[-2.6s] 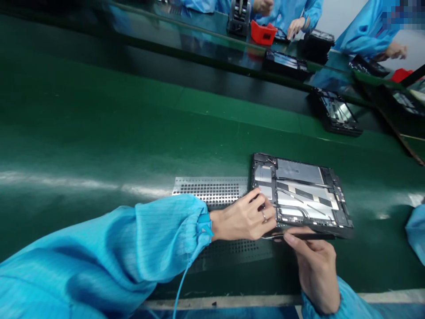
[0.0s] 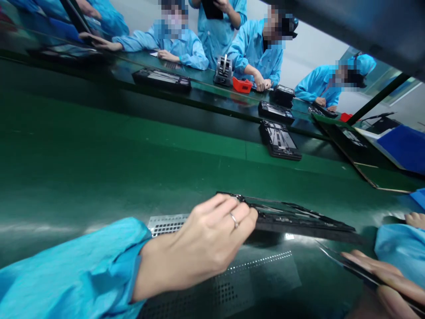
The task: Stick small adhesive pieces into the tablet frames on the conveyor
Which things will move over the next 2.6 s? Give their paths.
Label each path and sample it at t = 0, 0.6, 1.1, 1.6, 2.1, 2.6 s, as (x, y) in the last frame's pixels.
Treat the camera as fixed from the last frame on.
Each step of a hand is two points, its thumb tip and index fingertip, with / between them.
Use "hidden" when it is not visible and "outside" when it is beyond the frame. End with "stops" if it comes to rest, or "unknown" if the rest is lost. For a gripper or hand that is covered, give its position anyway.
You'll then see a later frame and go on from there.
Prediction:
black tweezers: (302, 257) (247, 250) (214, 245) (229, 231) (239, 228) (248, 221)
tablet frame on black pad: (284, 218) (136, 109) (141, 118) stops
left hand: (236, 225)/(254, 220) (159, 113)/(156, 113) (175, 153)/(173, 144) (162, 242)/(188, 240) (174, 244)/(200, 243) (186, 247)/(209, 242)

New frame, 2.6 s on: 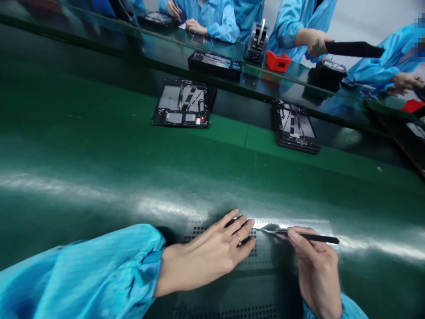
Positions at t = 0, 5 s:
tablet frame on black pad: (296, 126) (332, 211)
right hand: (292, 233)/(291, 232) outside

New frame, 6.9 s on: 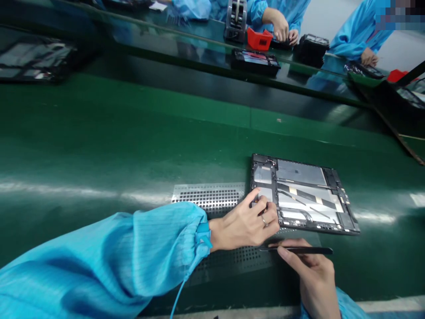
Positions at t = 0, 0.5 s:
black tweezers: (297, 249) (336, 245)
right hand: (280, 249)/(278, 249) (316, 246)/(314, 242)

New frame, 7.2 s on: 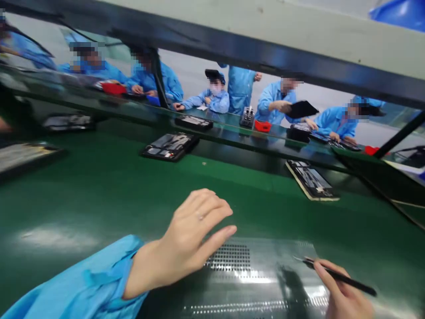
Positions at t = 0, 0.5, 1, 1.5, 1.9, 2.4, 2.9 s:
black tweezers: hidden (287, 254) (284, 255) (283, 255) (297, 248) (349, 192) (316, 186)
tablet frame on cream pad: (312, 180) (312, 180) (312, 180) (312, 180) (312, 180) (312, 180) (282, 169)
left hand: (225, 232)/(226, 223) (230, 269)/(248, 261) (232, 271)/(252, 262) (231, 271)/(251, 262) (230, 262)/(251, 260) (274, 191)/(274, 185) (275, 186)/(276, 178)

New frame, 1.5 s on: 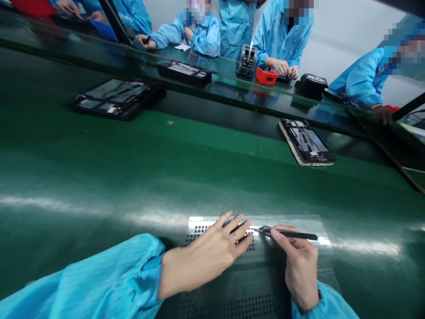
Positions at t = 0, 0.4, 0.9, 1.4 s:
black tweezers: (287, 233) (306, 230) (368, 164) (324, 155)
tablet frame on cream pad: (306, 142) (306, 142) (306, 142) (287, 136)
left hand: (230, 249)/(252, 239) (228, 241)/(251, 237) (280, 163)/(279, 155) (278, 155)/(279, 146)
right hand: (273, 231)/(273, 231) (299, 227)/(296, 226) (362, 157)/(356, 160) (324, 148)/(318, 149)

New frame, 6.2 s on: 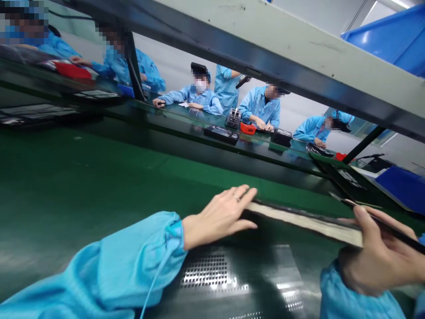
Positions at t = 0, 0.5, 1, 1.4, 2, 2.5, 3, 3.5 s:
black tweezers: (382, 225) (342, 225) (349, 294) outside outside (323, 309) (333, 272) (327, 269)
tablet frame on cream pad: (305, 222) (308, 236) (273, 254) (272, 257) (272, 255) (274, 253) (279, 248) (275, 246)
left hand: (260, 222)/(258, 193) (249, 226)/(249, 218) (247, 286)/(250, 284) (246, 300)/(248, 299) (245, 298)/(249, 297) (244, 291)/(251, 286) (250, 275)/(255, 257) (250, 271)/(254, 258)
right hand: (355, 203)/(359, 212) (338, 218)/(334, 221) (329, 316)/(330, 303) outside outside (313, 317)/(311, 314) (310, 271)/(314, 264) (304, 266)/(310, 263)

